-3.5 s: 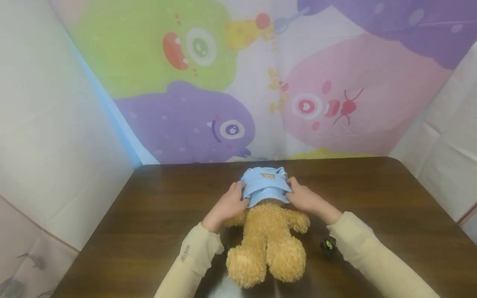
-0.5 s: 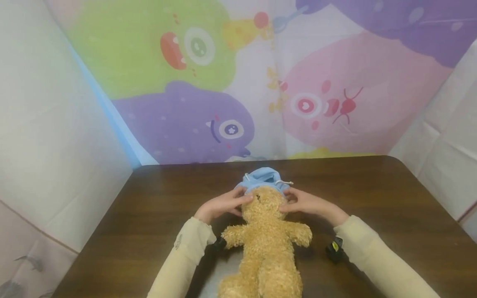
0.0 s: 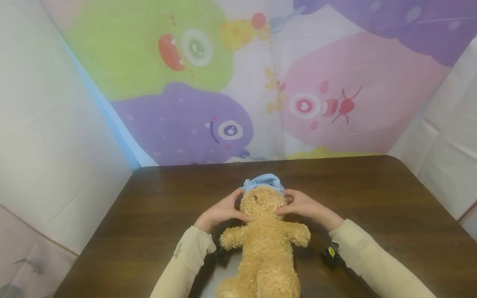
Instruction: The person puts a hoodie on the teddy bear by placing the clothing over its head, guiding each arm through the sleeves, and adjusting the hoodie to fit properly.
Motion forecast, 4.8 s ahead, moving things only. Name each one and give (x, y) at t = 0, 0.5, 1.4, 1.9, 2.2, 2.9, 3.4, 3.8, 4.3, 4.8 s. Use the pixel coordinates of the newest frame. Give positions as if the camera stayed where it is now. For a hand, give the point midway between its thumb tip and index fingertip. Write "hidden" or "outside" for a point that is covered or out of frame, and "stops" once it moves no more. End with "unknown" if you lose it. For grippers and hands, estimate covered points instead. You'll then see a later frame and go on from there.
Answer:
tan teddy bear: (266, 242) (273, 238) (271, 238) (271, 239) (271, 238) (276, 240) (279, 240) stops
light blue toy hoodie: (264, 182) (266, 182) (268, 182) (264, 181) (264, 182) (263, 184) (264, 187) (262, 187) (260, 191) (259, 192)
left hand: (246, 200) (250, 196) (250, 190) (243, 196) (244, 196) (250, 197) (244, 194) (240, 199) (242, 206) (241, 211)

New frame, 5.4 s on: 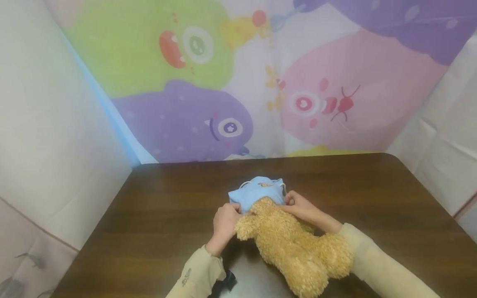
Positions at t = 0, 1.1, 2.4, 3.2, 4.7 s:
tan teddy bear: (281, 236) (277, 231) (281, 239) (285, 243) (286, 244)
light blue toy hoodie: (258, 190) (261, 184) (263, 194) (264, 197) (268, 200)
left hand: (241, 213) (253, 187) (248, 194) (250, 198) (253, 194)
right hand: (278, 203) (269, 185) (272, 190) (270, 193) (274, 194)

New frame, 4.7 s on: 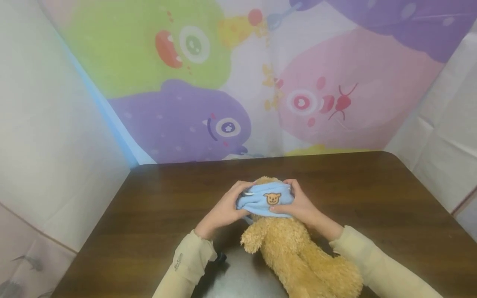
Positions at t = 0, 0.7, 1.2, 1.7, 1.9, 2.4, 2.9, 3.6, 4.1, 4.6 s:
tan teddy bear: (285, 243) (281, 240) (278, 231) (277, 231) (274, 229) (267, 237) stops
light blue toy hoodie: (266, 199) (268, 198) (270, 193) (268, 193) (267, 194) (271, 198) (272, 203) (272, 206) (270, 204) (275, 208)
left hand: (251, 194) (243, 200) (249, 193) (251, 193) (251, 191) (256, 190) (257, 195) (257, 199) (257, 198) (260, 203)
right hand: (272, 193) (275, 194) (279, 188) (277, 186) (278, 185) (276, 186) (279, 193) (281, 201) (271, 197) (278, 202)

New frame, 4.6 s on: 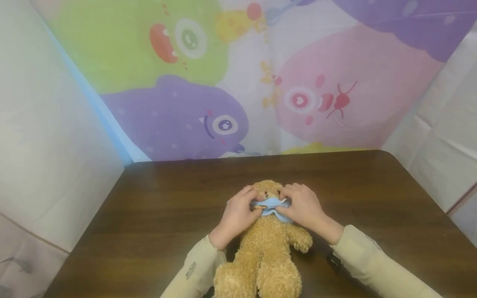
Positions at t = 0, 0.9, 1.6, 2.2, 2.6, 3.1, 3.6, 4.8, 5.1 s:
tan teddy bear: (265, 240) (266, 242) (267, 239) (265, 240) (269, 245) (269, 244) (275, 240) (271, 235) (270, 232)
left hand: (257, 202) (257, 207) (247, 204) (249, 205) (253, 204) (249, 204) (250, 210) (245, 209) (243, 202)
right hand: (275, 202) (278, 209) (282, 210) (281, 207) (277, 196) (273, 194) (277, 191) (272, 210) (274, 206)

